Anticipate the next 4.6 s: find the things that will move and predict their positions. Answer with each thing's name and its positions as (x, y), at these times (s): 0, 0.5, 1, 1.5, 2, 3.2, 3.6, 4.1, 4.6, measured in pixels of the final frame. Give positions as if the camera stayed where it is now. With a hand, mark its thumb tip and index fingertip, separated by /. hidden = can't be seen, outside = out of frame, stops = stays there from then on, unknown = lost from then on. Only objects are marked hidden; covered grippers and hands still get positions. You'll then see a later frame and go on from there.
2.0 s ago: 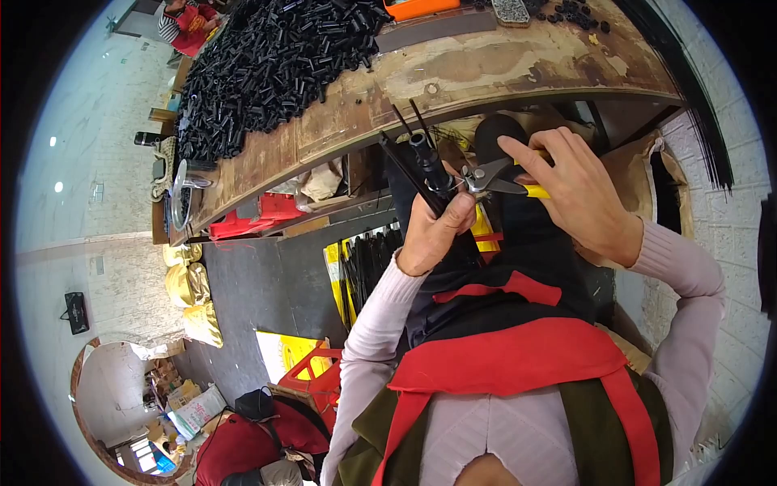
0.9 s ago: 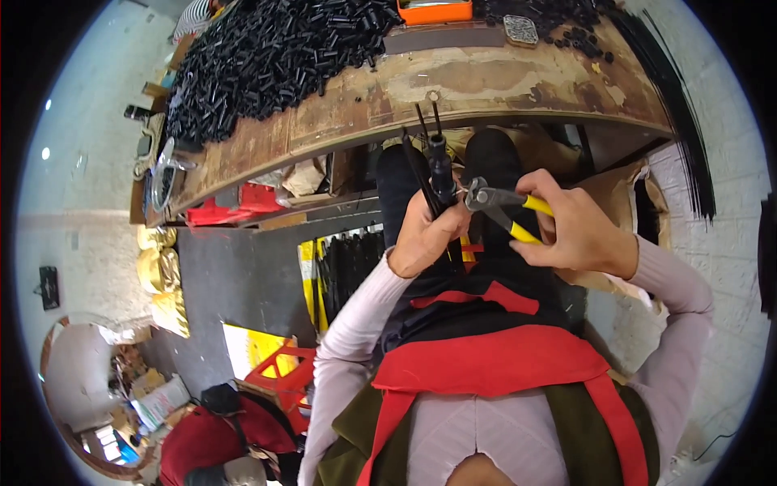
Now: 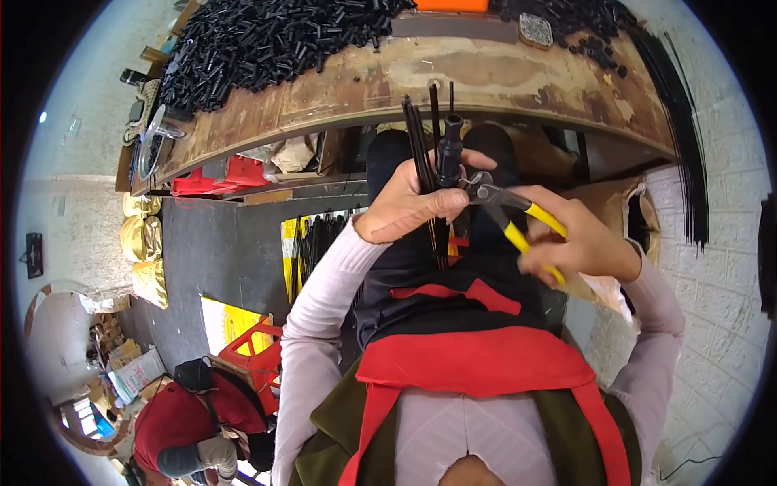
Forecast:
yellow-handled end-cutting pliers: (512, 211) (516, 227) (524, 229) (497, 228) (509, 223) (541, 21) (561, 7) (554, 66) (527, 182)
black umbrella rib assembly with runner: (439, 188) (439, 198) (444, 197) (431, 203) (435, 186) (426, 143) (424, 170) (410, 174) (432, 192)
left hand: (471, 202)/(481, 167) (472, 205)/(482, 180) (468, 205)/(482, 183) (453, 218)/(463, 190) (458, 207)/(460, 183) (447, 134)/(452, 129) (452, 157)/(457, 146) (438, 177)/(445, 159) (426, 187)/(466, 167)
right hand: (531, 260)/(505, 202) (530, 270)/(511, 244) (544, 276)/(516, 273) (487, 244)/(481, 253) (499, 236)/(502, 264) (542, 36)/(544, 31) (545, 15)/(546, 22) (527, 78)/(521, 80) (475, 200)/(475, 192)

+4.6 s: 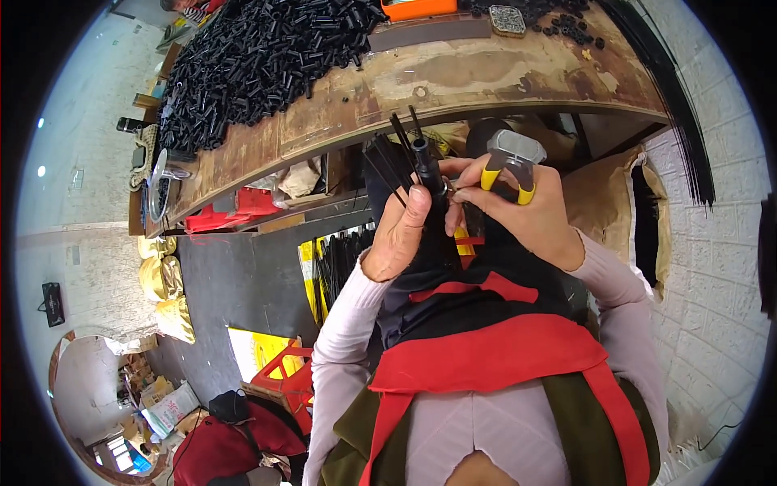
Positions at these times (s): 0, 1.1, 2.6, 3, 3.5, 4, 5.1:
yellow-handled end-cutting pliers: (510, 173) (480, 158) (512, 186) (521, 83) (526, 77) stops
black umbrella rib assembly with runner: (427, 197) (416, 198) (429, 193) (286, 178) (512, 172) (456, 213) (460, 231)
left hand: (418, 194)/(458, 167) (406, 184)/(451, 147) (415, 174)/(459, 181) (230, 159)/(270, 136) (354, 169)/(383, 159) (442, 194)/(456, 186) (462, 222)/(444, 207)
right hand: (470, 198)/(468, 191) (475, 183)/(484, 179) (520, 205)/(515, 194) (519, 102)/(526, 78) (597, 196)/(604, 161) (459, 223)/(468, 208) (473, 212)/(477, 198)

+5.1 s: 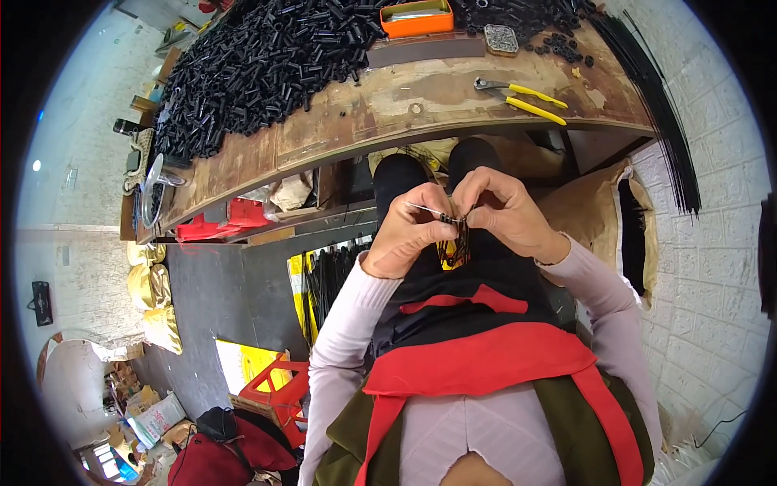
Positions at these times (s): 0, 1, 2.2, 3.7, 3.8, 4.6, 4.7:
black umbrella rib assembly with runner: (454, 243) (488, 205) (478, 226) (507, 232) (509, 232) (397, 214) (394, 213)
small black plastic notch cap: hidden hidden (507, 157) (543, 190) (545, 194) (348, 155) (341, 156)
left hand: (456, 235)/(439, 221) (487, 189)/(484, 182) (499, 205)/(509, 170) (524, 203)/(530, 200) (526, 204)/(531, 203) (372, 176)/(350, 146) (365, 175)/(345, 147)
right hand: (468, 224)/(470, 212) (590, 74)/(590, 66) (522, 158)/(512, 150) (549, 207)/(548, 182) (552, 213)/(552, 191) (400, 215)/(397, 207) (396, 214)/(392, 206)

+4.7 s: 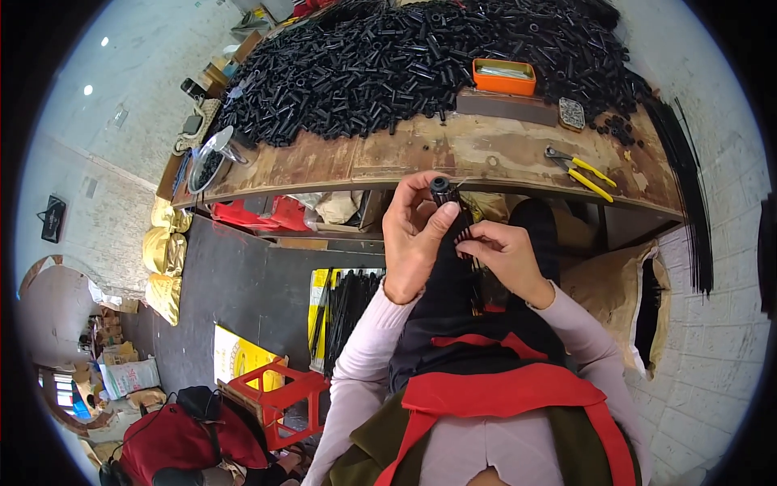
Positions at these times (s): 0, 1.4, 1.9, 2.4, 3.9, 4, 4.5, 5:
yellow-handled end-cutting pliers: (577, 168) (577, 168) (583, 169) (532, 253) (550, 271) (550, 294) (549, 306) (528, 289)
black umbrella rib assembly with runner: (466, 249) (494, 233) (511, 229) (478, 276) (501, 283) (500, 286) (498, 291) (486, 294)
small black plastic notch cap: (439, 186) (479, 179) (492, 186) (465, 245) (496, 249) (498, 260) (495, 264) (482, 265)
left hand: (457, 208)/(444, 179) (489, 187)/(487, 177) (512, 191)/(501, 191) (492, 253)/(494, 222) (520, 269)/(523, 241) (519, 283)/(527, 254) (516, 288)/(529, 260) (504, 283)/(507, 263)
right hand: (462, 251)/(460, 243) (575, 202)/(579, 193) (583, 185)/(587, 172) (547, 258)/(532, 222) (565, 292)/(562, 252) (559, 322)/(548, 292) (557, 328)/(538, 308) (528, 301)/(524, 295)

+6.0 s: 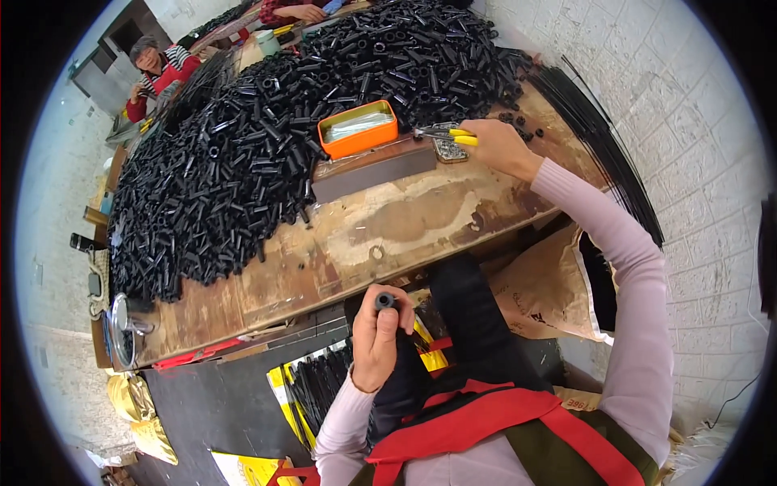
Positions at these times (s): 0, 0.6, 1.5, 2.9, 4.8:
yellow-handled end-cutting pliers: (453, 135) (444, 108) (490, 347) (474, 373) (476, 204)
black umbrella rib assembly with runner: (408, 340) (413, 353) (437, 351) (412, 350) (217, 411)
small black plastic notch cap: (385, 301) (393, 340) (429, 363) (382, 362) hidden
left hand: (385, 311)/(402, 303) (401, 347)/(417, 336) (426, 381)/(440, 328) (385, 384)/(412, 335) (110, 467)/(104, 458)
right hand: (460, 148)/(465, 139) (444, 124)/(452, 122) (454, 358)/(444, 349) (476, 367)/(475, 364) (470, 206)/(466, 177)

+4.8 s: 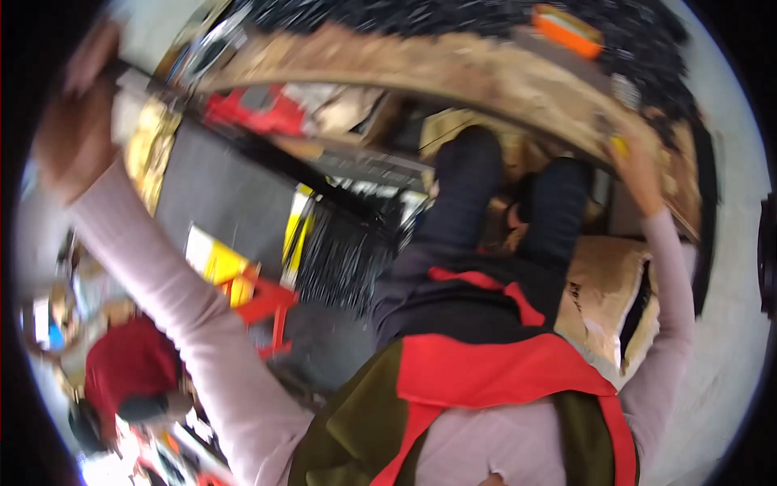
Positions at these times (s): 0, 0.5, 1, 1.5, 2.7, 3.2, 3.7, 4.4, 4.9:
black umbrella rib assembly with runner: (261, 152) (296, 233) (296, 233) (296, 233) (296, 233) (296, 233) (296, 233) (296, 233) hidden
bundle of thin black umbrella ribs: hidden hidden hidden hidden hidden hidden hidden (727, 153) (508, 18)
left hand: (116, 83)/(123, 65) (331, 194)/(315, 175) (371, 272)/(372, 271) (518, 179)/(528, 174) (520, 235)/(515, 230) (518, 234)/(519, 229) (522, 248)/(526, 243) (537, 267)/(546, 266) (504, 97)/(524, 105)
right hand: (603, 145)/(612, 126) (612, 146)/(609, 125) (605, 159)/(604, 141) (659, 195)/(661, 194) unknown

